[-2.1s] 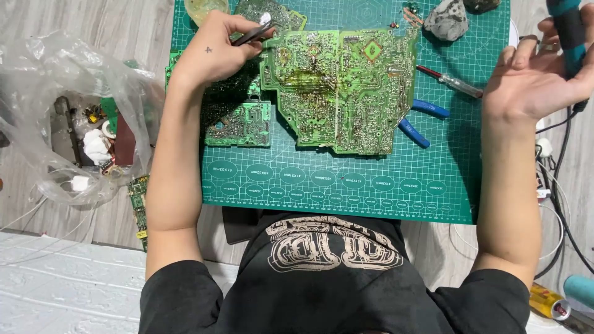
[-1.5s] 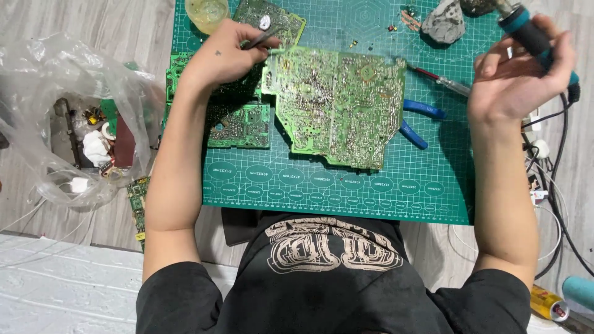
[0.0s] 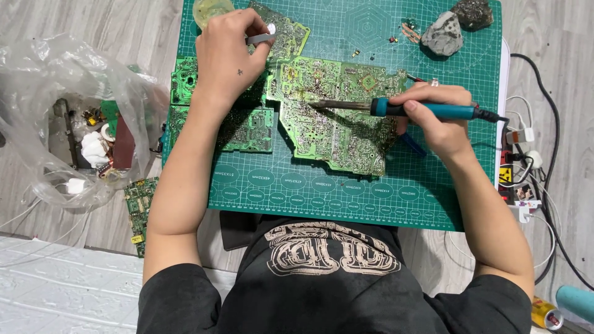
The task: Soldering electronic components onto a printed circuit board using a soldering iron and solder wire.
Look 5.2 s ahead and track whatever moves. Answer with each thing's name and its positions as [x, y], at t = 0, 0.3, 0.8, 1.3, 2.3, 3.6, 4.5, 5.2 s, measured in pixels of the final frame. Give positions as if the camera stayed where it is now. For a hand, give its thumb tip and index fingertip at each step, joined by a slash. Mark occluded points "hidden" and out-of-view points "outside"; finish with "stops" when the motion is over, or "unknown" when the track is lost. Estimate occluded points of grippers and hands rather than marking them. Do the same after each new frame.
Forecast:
teal and black soldering iron: [397, 108] [396, 109] [407, 107] [400, 107] [398, 108] [399, 105] [398, 106] [415, 100]
metal tweezers: [260, 38] [261, 39] [261, 40] [263, 41] [264, 41] [261, 40] [261, 40] [266, 61]
left hand: [266, 38]/[262, 40] [267, 38]/[263, 41] [269, 40]/[263, 42] [268, 42]/[264, 42] [267, 42]/[264, 43] [267, 40]/[262, 41] [267, 40]/[262, 42] [283, 59]/[285, 64]
right hand: [401, 101]/[391, 101] [401, 105]/[391, 102] [413, 100]/[403, 101] [404, 100]/[393, 102] [404, 100]/[393, 103] [404, 96]/[394, 100] [403, 99]/[392, 99] [427, 93]/[414, 94]

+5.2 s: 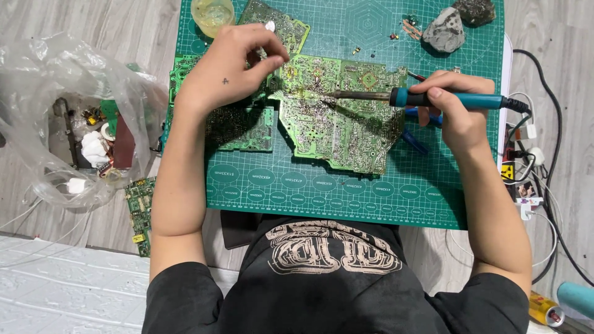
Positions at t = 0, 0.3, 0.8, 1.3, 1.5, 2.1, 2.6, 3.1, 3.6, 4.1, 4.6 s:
metal tweezers: [265, 58] [283, 79] [284, 80] [285, 80] [285, 77] [286, 81] stops
left hand: [282, 57]/[285, 62] [295, 87]/[293, 84] [297, 85]/[292, 86] [297, 86]/[293, 86] [297, 82]/[292, 82] [298, 88]/[293, 85] [295, 91]/[293, 91] [294, 91]/[292, 91] [295, 88]/[293, 89] [293, 93]/[292, 92] [294, 94]/[292, 91]
right hand: [428, 90]/[416, 91] [435, 83]/[422, 84] stops

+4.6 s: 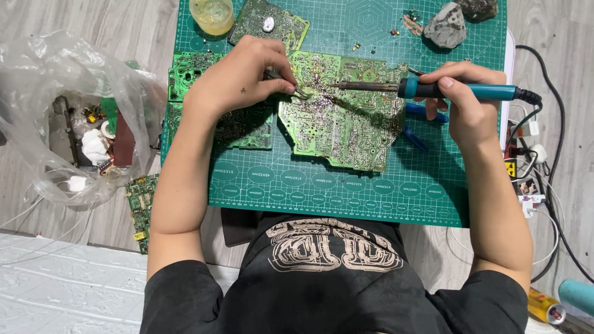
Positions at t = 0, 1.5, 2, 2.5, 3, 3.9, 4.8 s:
left hand: [295, 90]/[293, 88] [296, 91]/[294, 89] [297, 87]/[294, 86] [291, 78]/[291, 75] [294, 77]/[292, 75] [290, 76]/[290, 74] [293, 87]/[291, 85]

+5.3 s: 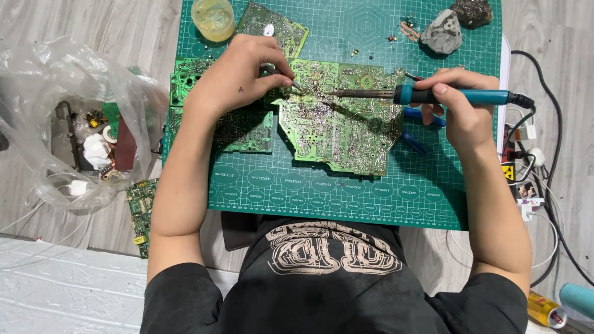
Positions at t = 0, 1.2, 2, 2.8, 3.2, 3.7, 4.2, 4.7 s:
teal and black soldering iron: [420, 96] [419, 95] [420, 95] [419, 96] [419, 95] [419, 96] [427, 87] [473, 51]
metal tweezers: [283, 77] [285, 78] [285, 80] [283, 84] [283, 84] [285, 81] [287, 79] [293, 69]
left hand: [292, 83]/[291, 81] [293, 84]/[292, 83] [294, 89]/[293, 85] [290, 93]/[291, 89] [291, 92]/[290, 89] [291, 88]/[292, 85] [291, 84]/[293, 83] [300, 75]/[297, 43]
right hand: [434, 87]/[420, 87] [433, 86]/[419, 87] [434, 86]/[420, 87] [433, 86]/[419, 87] [433, 86]/[419, 87] [433, 86]/[419, 87] [443, 79]/[426, 80] [507, 48]/[485, 49]

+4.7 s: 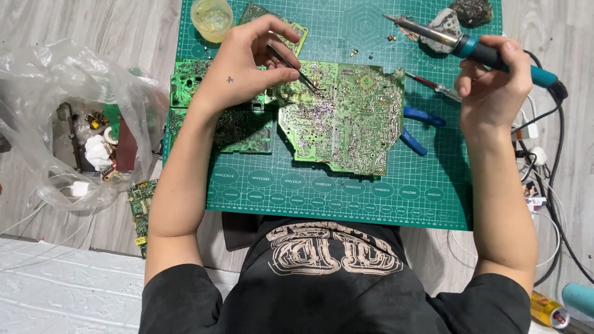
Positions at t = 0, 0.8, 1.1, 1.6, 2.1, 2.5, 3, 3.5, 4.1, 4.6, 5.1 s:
left hand: [299, 75]/[297, 43] [292, 64]/[292, 59] [292, 68]/[292, 62] [290, 71]/[290, 67] [289, 67]/[290, 61] [291, 68]/[290, 63] [291, 69]/[291, 64] [291, 72]/[293, 69] [292, 72]/[292, 68] [293, 70]/[293, 65] [295, 68]/[295, 63]

